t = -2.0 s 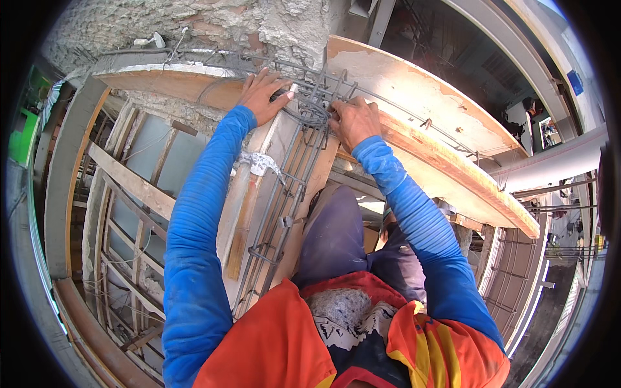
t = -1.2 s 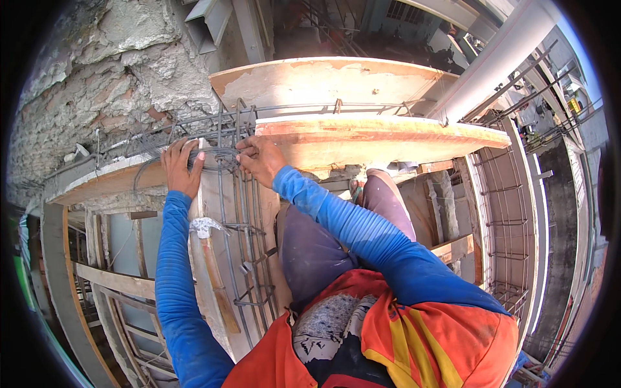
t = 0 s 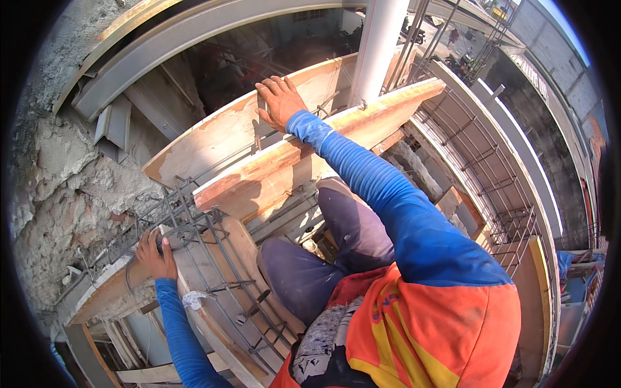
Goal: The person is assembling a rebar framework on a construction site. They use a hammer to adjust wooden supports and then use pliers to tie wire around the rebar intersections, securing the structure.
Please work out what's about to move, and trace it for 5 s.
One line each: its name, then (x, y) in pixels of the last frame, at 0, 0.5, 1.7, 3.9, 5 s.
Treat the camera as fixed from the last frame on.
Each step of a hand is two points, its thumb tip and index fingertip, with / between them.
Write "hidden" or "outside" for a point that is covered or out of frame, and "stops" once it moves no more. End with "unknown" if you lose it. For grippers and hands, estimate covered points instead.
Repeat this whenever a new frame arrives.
left hand: (165, 240)/(156, 231) (164, 239)/(155, 229) (164, 242)/(156, 232) (160, 238)/(133, 220) (353, 102)/(332, 82)
right hand: (257, 109)/(257, 85) (201, 233)/(196, 221) (219, 212)/(210, 207) (540, 149)/(538, 144) (386, 43)/(383, 41)

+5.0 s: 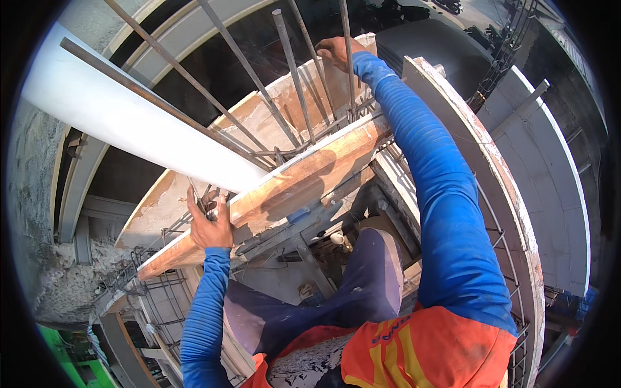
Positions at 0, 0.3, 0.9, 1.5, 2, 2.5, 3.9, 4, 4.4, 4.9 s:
thin metal tie wire: hidden hidden hidden hidden hidden hidden (149, 308) (151, 298) (218, 272) (167, 300)
left hand: (223, 197)/(189, 184) (222, 199)/(189, 187) (222, 201)/(189, 188) (222, 200)/(189, 188) (221, 200)/(189, 187) (220, 198)/(188, 189) (155, 309)/(154, 309) (158, 301)/(155, 301) (151, 293)/(151, 296) (153, 295)/(154, 294)
right hand: (317, 49)/(318, 45) (314, 53)/(320, 48) (311, 51)/(318, 46) (313, 52)/(319, 49) (314, 52)/(320, 47) (315, 54)/(322, 46) (389, 149)/(395, 142) (369, 160)/(374, 150) (286, 245)/(279, 247) (183, 309)/(183, 305)

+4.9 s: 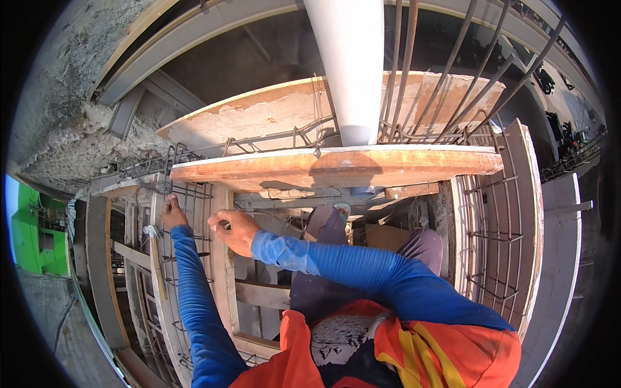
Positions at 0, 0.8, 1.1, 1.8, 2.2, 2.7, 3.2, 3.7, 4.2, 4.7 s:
thin metal tie wire: (192, 209) (179, 191) (202, 194) (394, 250) (397, 282) (414, 237) (395, 178) (417, 189) (367, 279) (269, 268)
left hand: (173, 196)/(174, 195) (157, 187)/(162, 189) (164, 185)/(168, 187) (169, 174)/(166, 163) (402, 293)/(409, 239) (385, 231)/(377, 240) (209, 118)/(216, 121) (238, 150)/(240, 147) (323, 238)/(347, 221) (158, 193)/(165, 178)
right hand: (216, 228)/(215, 222) (190, 202)/(191, 198) (235, 218)/(235, 208) (420, 257)/(413, 248) (396, 291)/(397, 272) (452, 244)/(439, 239) (499, 250)/(481, 261) (532, 263)/(510, 268) (385, 291)/(381, 285) (360, 315)/(360, 315)

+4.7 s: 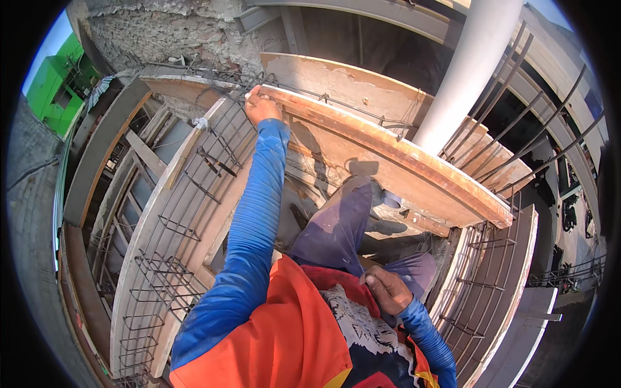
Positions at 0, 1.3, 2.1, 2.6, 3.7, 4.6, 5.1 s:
thin metal tie wire: (315, 199) (296, 188) (465, 185) (493, 181) (488, 226) (497, 194) (508, 195)
left hand: (245, 92)/(258, 86) (215, 23)/(211, 14) (304, 20)/(313, 21) (313, 14)/(321, 19) (413, 104)/(405, 108) (429, 123)/(417, 128) (425, 125)/(418, 132)
right hand: (370, 278)/(366, 282) (407, 312)/(401, 311) (529, 282)/(527, 283) (539, 300)/(539, 293) (522, 302)/(521, 301) (524, 315)/(522, 317) (530, 327)/(526, 323)

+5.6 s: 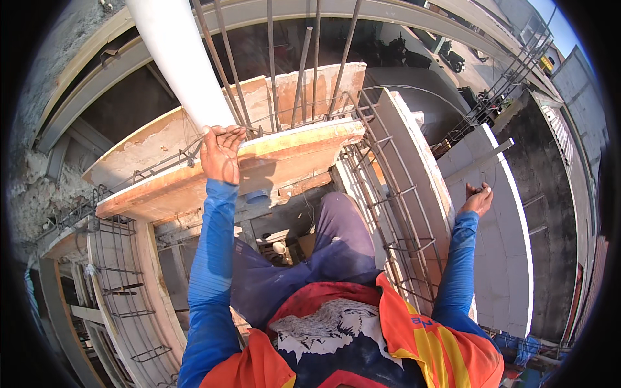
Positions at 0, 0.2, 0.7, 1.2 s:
thin metal tie wire: (364, 90) (370, 108) (335, 69) (421, 184)
left hand: (206, 127)/(222, 130) (214, 132)/(224, 142) (218, 153)/(235, 154) (315, 161)/(317, 163)
right hand: (489, 189)/(482, 182) (490, 185)/(481, 181) (462, 132)/(451, 129) (350, 44)/(344, 50)

